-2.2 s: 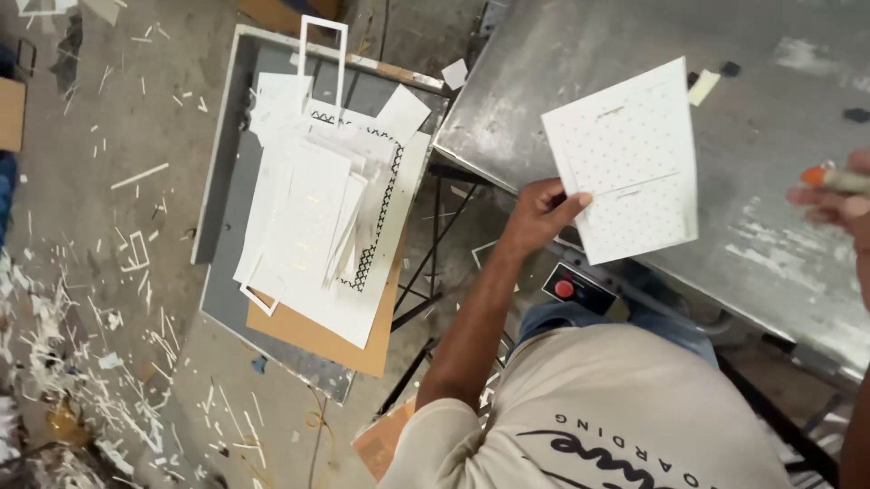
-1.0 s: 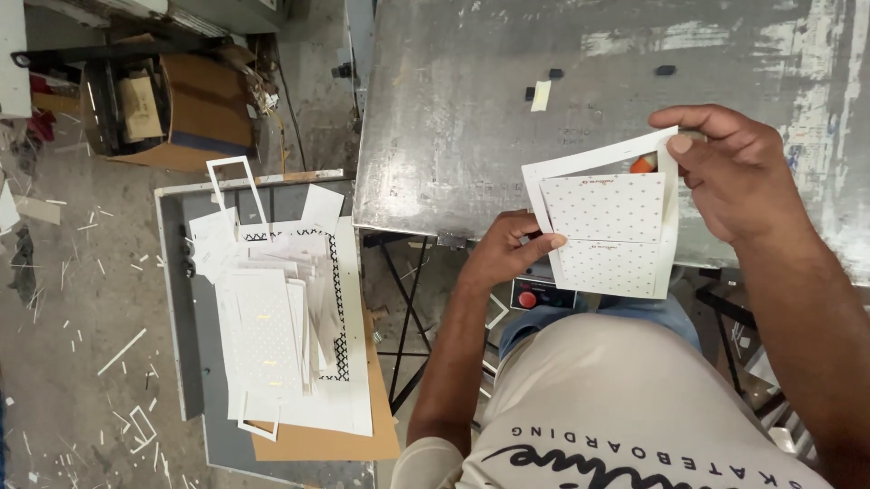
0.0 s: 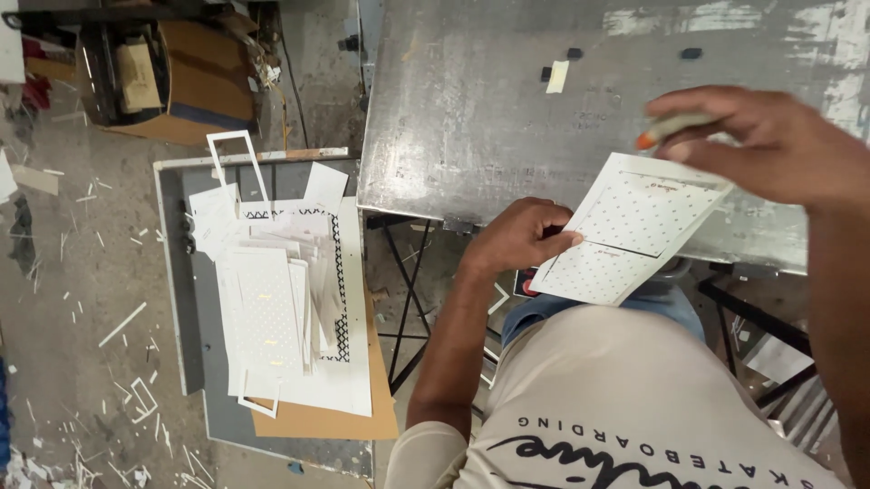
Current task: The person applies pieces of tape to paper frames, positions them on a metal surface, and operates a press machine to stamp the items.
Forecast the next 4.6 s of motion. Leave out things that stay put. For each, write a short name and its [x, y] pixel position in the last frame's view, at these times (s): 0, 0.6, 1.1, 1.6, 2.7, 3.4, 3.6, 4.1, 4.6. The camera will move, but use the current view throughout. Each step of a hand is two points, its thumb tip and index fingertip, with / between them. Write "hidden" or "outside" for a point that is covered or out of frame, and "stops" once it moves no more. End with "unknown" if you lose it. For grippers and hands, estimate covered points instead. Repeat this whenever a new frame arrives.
white dotted die-cut paper sheet: [628, 228] [632, 234] [639, 242] [647, 212] [642, 170] [657, 190] [663, 197] [669, 204] [658, 208]
left hand: [581, 239]/[562, 242] [588, 240]/[568, 242] [592, 248]/[580, 247] [595, 231]/[598, 228] [594, 210]/[598, 198] [604, 220]/[612, 209] [607, 226]/[616, 214] [608, 231]/[618, 220] [604, 232]/[614, 222]
right hand: [677, 155]/[652, 114] [634, 160]/[609, 129] [627, 166]/[604, 139] [705, 104]/[702, 57] [714, 174]/[728, 123] [729, 148]/[730, 127] [725, 145]/[729, 127] [733, 144]/[736, 122] [733, 149]/[735, 120]

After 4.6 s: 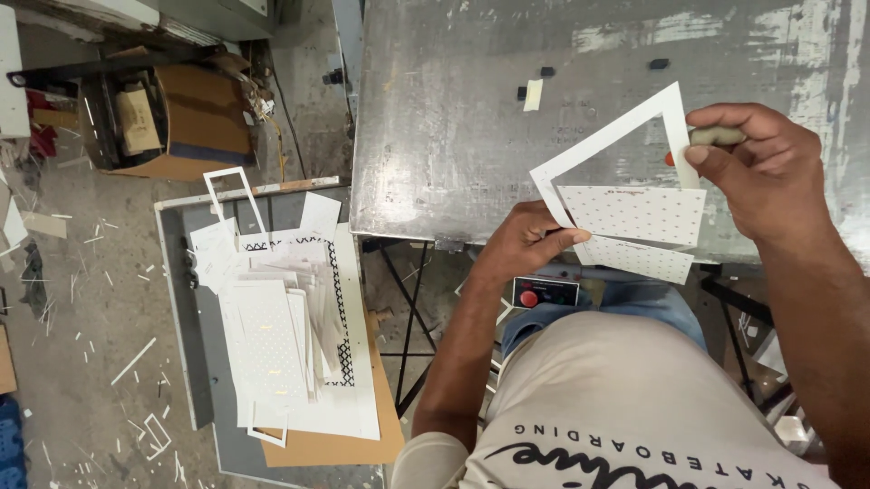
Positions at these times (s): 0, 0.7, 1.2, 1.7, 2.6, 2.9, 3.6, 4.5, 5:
white dotted die-cut paper sheet: [629, 211] [614, 184] [426, 182] [219, 319] [231, 316] [244, 311] [245, 310] [298, 317] [298, 317]
left hand: [581, 237]/[590, 227] [581, 223]/[583, 216] [463, 205]/[466, 203] [273, 317]/[288, 317] [279, 321]/[289, 313] [285, 317]/[293, 313] [275, 320]/[293, 309] [571, 257]/[572, 247] [616, 276]/[622, 271]
right hand: [694, 149]/[692, 122] [695, 144]/[695, 124] [695, 157]/[698, 142] [690, 175]/[679, 151] [651, 189]/[646, 179] [643, 199]/[639, 185] [640, 197]/[637, 187] [807, 299]/[822, 288] outside

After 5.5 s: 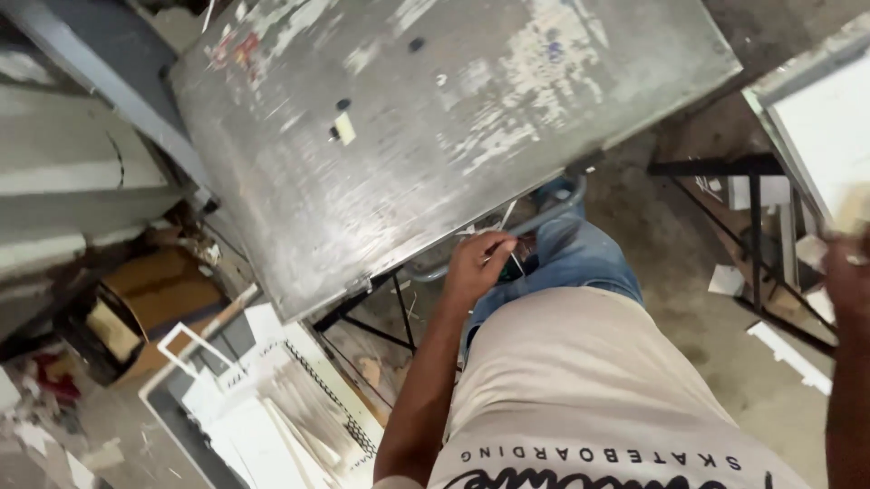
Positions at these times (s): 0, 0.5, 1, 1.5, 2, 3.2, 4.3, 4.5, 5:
roll of masking tape: [852, 215] [494, 217] [470, 219] [462, 233] [464, 228] [596, 102] [563, 120] stops
left hand: [511, 243]/[512, 238] [510, 228]/[491, 198] [481, 237]/[475, 229] [480, 230]/[453, 212] [487, 240]/[487, 232] [430, 218]/[446, 197] [432, 223]/[458, 189] [458, 221]/[455, 196] [458, 221]/[461, 199]
right hand: [801, 222]/[803, 222] [538, 230]/[533, 208] [506, 225]/[483, 197] [492, 221]/[490, 212] [499, 234]/[489, 220] [610, 130]/[589, 106] [464, 211]/[458, 206] [466, 207]/[461, 203] [476, 200]/[473, 196]

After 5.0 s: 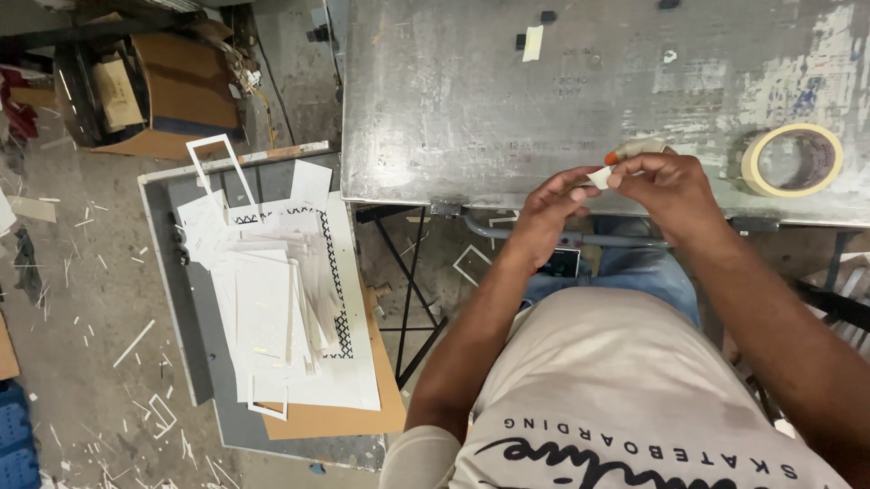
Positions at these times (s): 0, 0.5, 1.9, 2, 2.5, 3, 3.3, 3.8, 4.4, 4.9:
small piece of masking tape: [600, 177] [595, 177] [590, 175] [591, 174] [589, 169] [570, 167] [569, 172] [585, 175] stops
left hand: [581, 193]/[592, 172] [587, 192]/[586, 185] [590, 188]/[591, 171] [590, 188]/[591, 171] [582, 183]/[587, 166] [581, 180]/[573, 160] [571, 181]/[572, 169] [582, 188]/[581, 181] [563, 169]/[581, 171] [573, 174]/[578, 168]
right hand: [615, 182]/[613, 177] [611, 181]/[612, 172] [599, 181]/[603, 171] [599, 181]/[602, 171] [594, 190]/[598, 167] [591, 214]/[580, 167] [595, 195]/[596, 163] [596, 186]/[594, 174] [602, 178]/[600, 169] [604, 173]/[605, 149]

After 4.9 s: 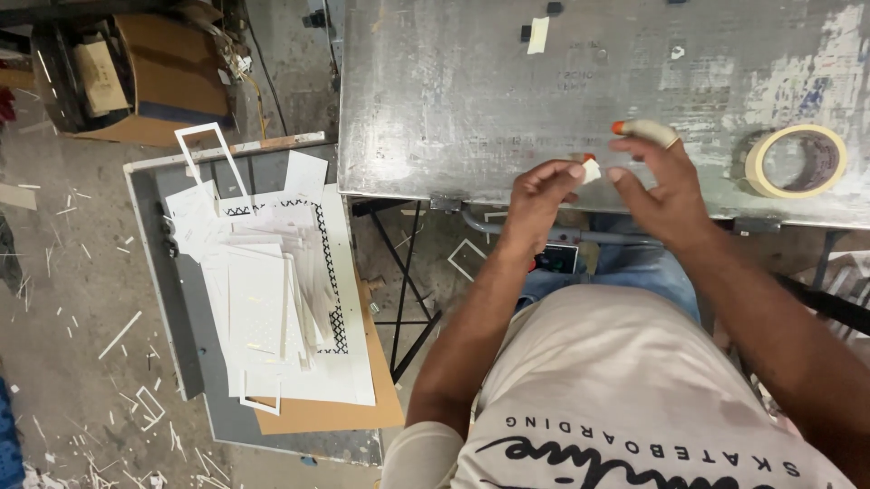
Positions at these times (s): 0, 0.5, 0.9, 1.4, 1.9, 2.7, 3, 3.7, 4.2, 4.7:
small piece of masking tape: [590, 171] [576, 155] [570, 109] [551, 62] [542, 56] [537, 51] [540, 51] [543, 56] [539, 54] [541, 50]
left hand: [578, 173]/[583, 166] [565, 157]/[566, 148] [563, 111]/[560, 105] [546, 62]/[542, 65] [536, 56]/[533, 59] [534, 59]/[531, 58] [536, 61]/[531, 59] [539, 61]/[537, 59] [531, 55]/[530, 57] [537, 54]/[526, 47]
right hand: [611, 172]/[613, 148] [592, 156]/[591, 143] [582, 101]/[582, 97] [561, 59]/[559, 53] [555, 60]/[553, 55] [550, 50]/[550, 43] [547, 47]/[547, 39] [547, 49]/[550, 41] [556, 45]/[552, 36] [547, 43]/[546, 39]

